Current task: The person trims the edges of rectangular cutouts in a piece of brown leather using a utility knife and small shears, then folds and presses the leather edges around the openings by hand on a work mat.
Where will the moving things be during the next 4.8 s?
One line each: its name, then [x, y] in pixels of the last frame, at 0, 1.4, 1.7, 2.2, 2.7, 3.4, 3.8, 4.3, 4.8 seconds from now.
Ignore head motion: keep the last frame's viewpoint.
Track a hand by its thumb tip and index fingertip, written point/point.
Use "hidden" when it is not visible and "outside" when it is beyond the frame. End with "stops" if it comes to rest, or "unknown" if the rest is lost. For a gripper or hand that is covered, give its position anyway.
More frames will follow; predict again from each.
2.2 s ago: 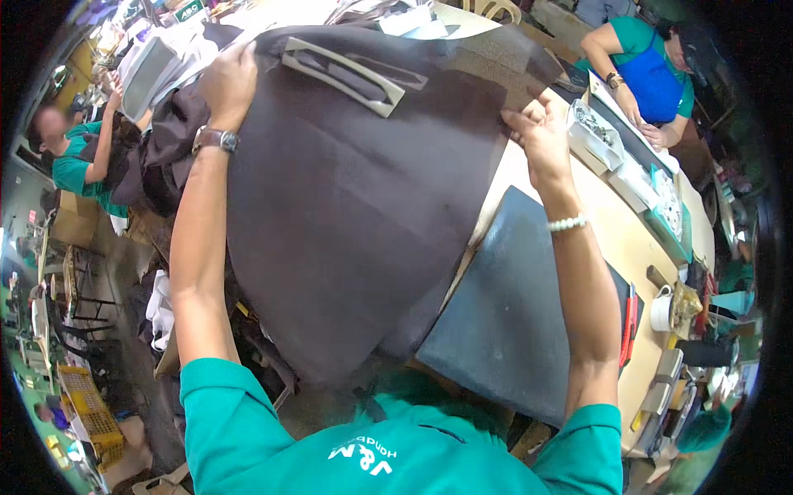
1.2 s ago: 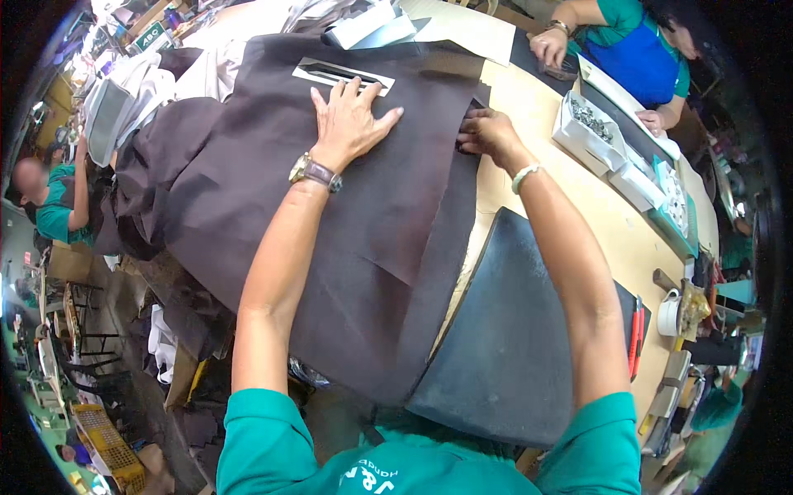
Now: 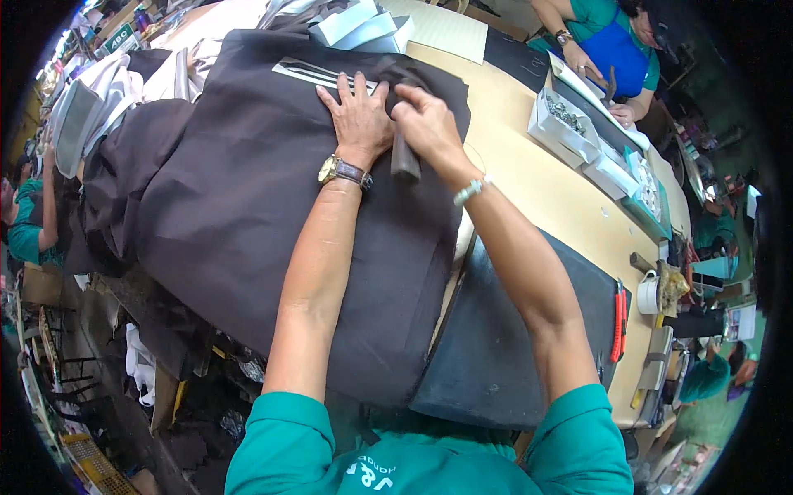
hammer with dark wooden handle: [404, 136] [431, 118] stops
brown leather sheet with rectangular cutout: hidden [538, 450] [550, 464] [623, 330] [566, 354] [526, 353] [516, 349] [349, 328] [235, 335]
left hand: [387, 110]/[381, 85] [455, 186]/[434, 120] [517, 276]/[518, 211] [592, 311]/[581, 270] [537, 379]/[588, 343] [544, 407]/[535, 390] [534, 386]/[529, 375] [224, 309]/[229, 287] [423, 172]/[406, 132]
right hand: [399, 106]/[399, 92] [536, 482]/outside [575, 487]/[572, 481] [535, 451]/[555, 401] [624, 352]/[613, 327] [552, 404]/[542, 402] [555, 394]/[544, 390] [569, 337]/[577, 313] [609, 374]/[616, 365]

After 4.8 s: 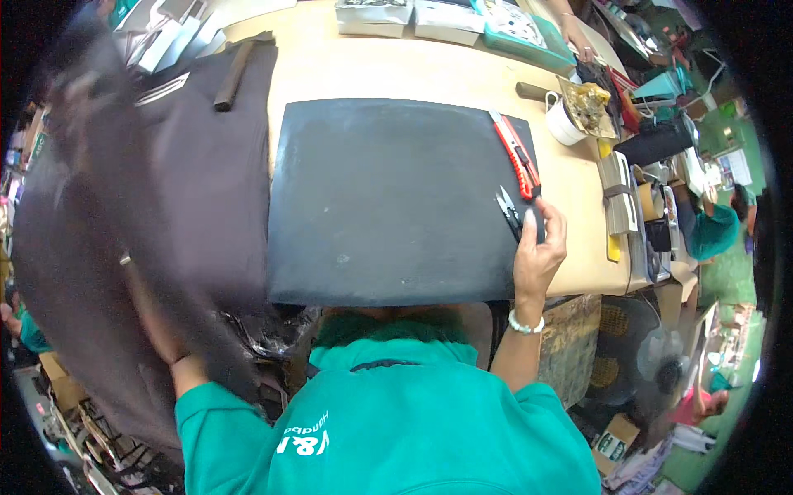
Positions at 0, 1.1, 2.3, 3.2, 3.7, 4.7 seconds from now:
brown leather sheet with rectangular cutout: [105, 247] [377, 211] [410, 254] [389, 231] [366, 223] [351, 223]
small black thread snips: [511, 214] [487, 151] [534, 217] [515, 239] stops
red utility knife: [515, 156] [515, 156] [515, 156] [519, 142] [413, 191] [377, 189]
left hand: [165, 116]/[162, 101] [395, 117]/[382, 86] [434, 210]/[446, 164] [382, 206]/[389, 177] [357, 159]/[362, 154] [357, 156]/[370, 129]
right hand: [538, 219]/[545, 206] [493, 149]/[479, 167] [519, 227]/[532, 227] [522, 157]/[545, 151] [426, 212]/[417, 162] [409, 212]/[386, 167]

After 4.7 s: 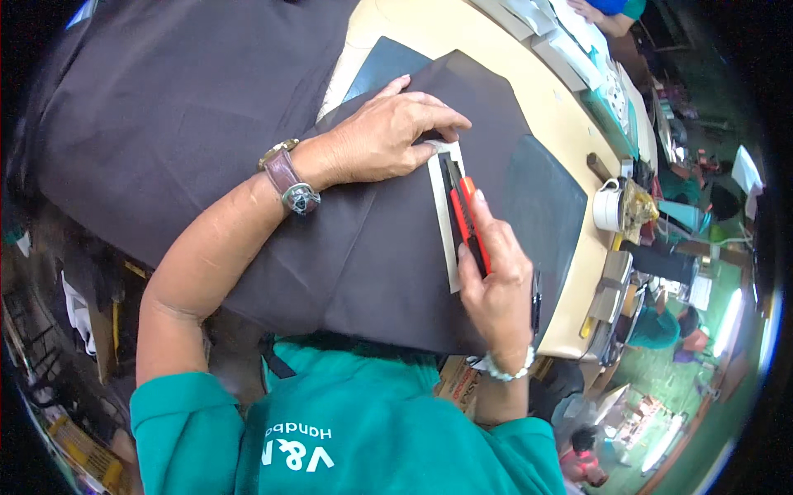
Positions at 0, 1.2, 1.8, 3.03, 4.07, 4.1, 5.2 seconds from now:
brown leather sheet with rectangular cutout: [390, 223] [395, 244] [429, 223] [443, 258] [461, 268] [461, 268] [484, 269]
small black thread snips: [537, 301] [537, 301] [537, 301] [519, 324] [489, 303] [489, 303] [484, 323]
red utility knife: [466, 217] [483, 266] [571, 242] [577, 233] stops
left hand: [434, 147]/[464, 124] [435, 138]/[462, 114] [365, 95]/[366, 55] [444, 213]/[444, 199] [475, 262]/[477, 248] [475, 262]/[477, 249] [472, 284]/[472, 274]
right hand: [472, 247]/[477, 190] [503, 300]/[492, 248] [565, 251]/[572, 239] [524, 300]/[524, 274] [496, 286]/[495, 276] [495, 286]/[495, 276] [487, 317]/[484, 316]

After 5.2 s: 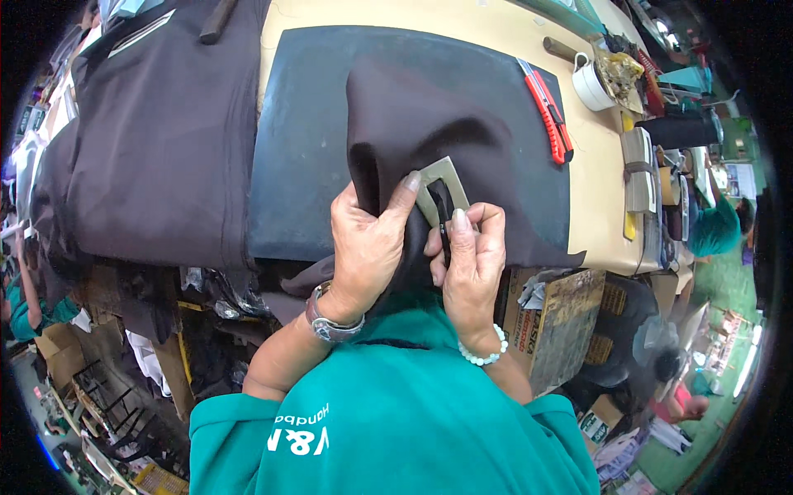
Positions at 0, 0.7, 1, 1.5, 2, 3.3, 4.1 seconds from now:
brown leather sheet with rectangular cutout: [421, 161] [422, 159] [425, 154] [432, 180] [418, 168] [309, 155] [315, 149]
small black thread snips: [444, 217] [442, 209] [446, 205] [498, 105] [503, 112] hidden [509, 192]
left hand: [412, 178]/[415, 172] [409, 179]/[411, 172] [417, 176]/[420, 170] [412, 157]/[420, 151] [414, 159]/[426, 152] [211, 134]/[225, 109] [401, 117]/[408, 110]
right hand: [455, 215]/[459, 218] [455, 212]/[466, 214] [456, 210]/[466, 213] [503, 112]/[509, 99] [441, 178]/[435, 166] [461, 126]/[466, 96] [513, 158]/[492, 138]

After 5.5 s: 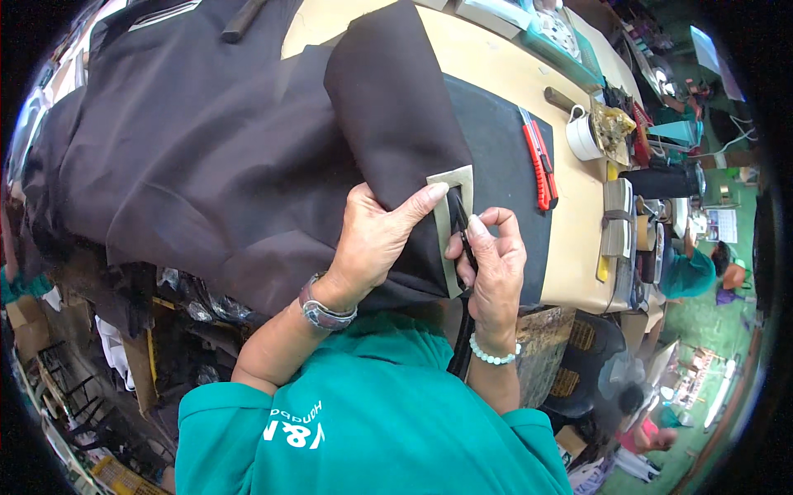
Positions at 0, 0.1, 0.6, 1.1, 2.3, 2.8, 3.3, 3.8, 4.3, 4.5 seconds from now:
brown leather sheet with rectangular cutout: [347, 167] [347, 168] [345, 164] [360, 170] [349, 194] [349, 185] [341, 180] [334, 178] [321, 175] [322, 178]
small black thread snips: [462, 225] [461, 226] [468, 251] [473, 232] [464, 247] [468, 236] [522, 207] [657, 240] hidden hidden
left hand: [436, 188]/[440, 186] [436, 188]/[440, 188] [425, 177]/[431, 175] [443, 192]/[446, 190] [443, 208]/[445, 214] [450, 207]/[451, 203] [416, 189]/[411, 172] [390, 191]/[381, 177] [377, 184]/[370, 168] [378, 189]/[368, 170]
right hand: [472, 219]/[478, 219] [470, 219]/[477, 219] [473, 231]/[479, 231] [480, 218]/[484, 215] [481, 241]/[479, 243] [479, 237]/[485, 238] [514, 209]/[521, 203] [649, 249]/[659, 243] [649, 232]/[647, 227] [645, 228]/[645, 226]

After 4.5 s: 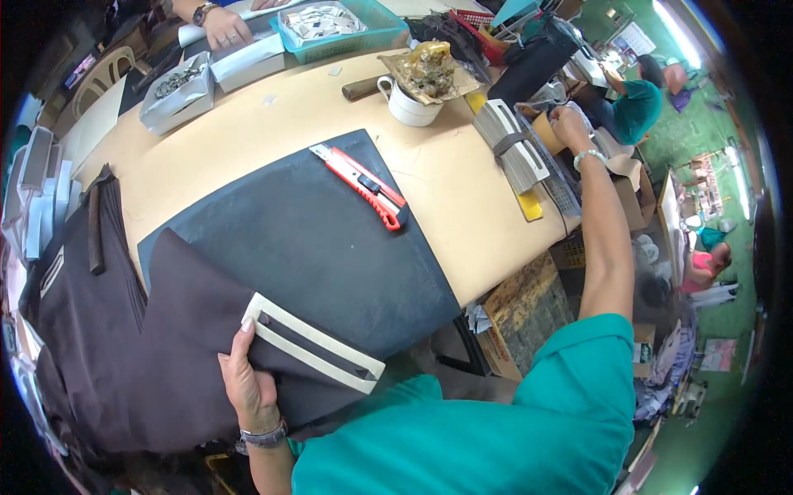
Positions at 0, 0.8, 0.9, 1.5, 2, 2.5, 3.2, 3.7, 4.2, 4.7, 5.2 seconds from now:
brown leather sheet with rectangular cutout: [204, 346] [202, 354] [202, 356] [208, 354] [198, 366] [208, 381] [260, 396] [262, 396] [252, 389] [254, 385] [258, 390]
red utility knife: [362, 187] [362, 187] [362, 187] [362, 187] [362, 187] [362, 187] [362, 187] [355, 178] [345, 204] [329, 217] [336, 215]
left hand: [244, 326]/[234, 309] [253, 316]/[257, 297] [254, 316]/[258, 298] [250, 315]/[257, 299] [230, 321]/[233, 301] [224, 344]/[222, 326] [292, 358]/[296, 346] [291, 364]/[298, 355] [297, 365]/[305, 355] stops
right hand: [553, 119]/[553, 115] [273, 316]/[261, 311] [270, 312]/[263, 308] [238, 262]/[247, 255] [293, 343]/[283, 312] [346, 362]/[334, 329] [335, 352]/[318, 340] [361, 211]/[373, 184] [347, 212]/[350, 191] [332, 218]/[328, 203] [338, 222]/[337, 197]

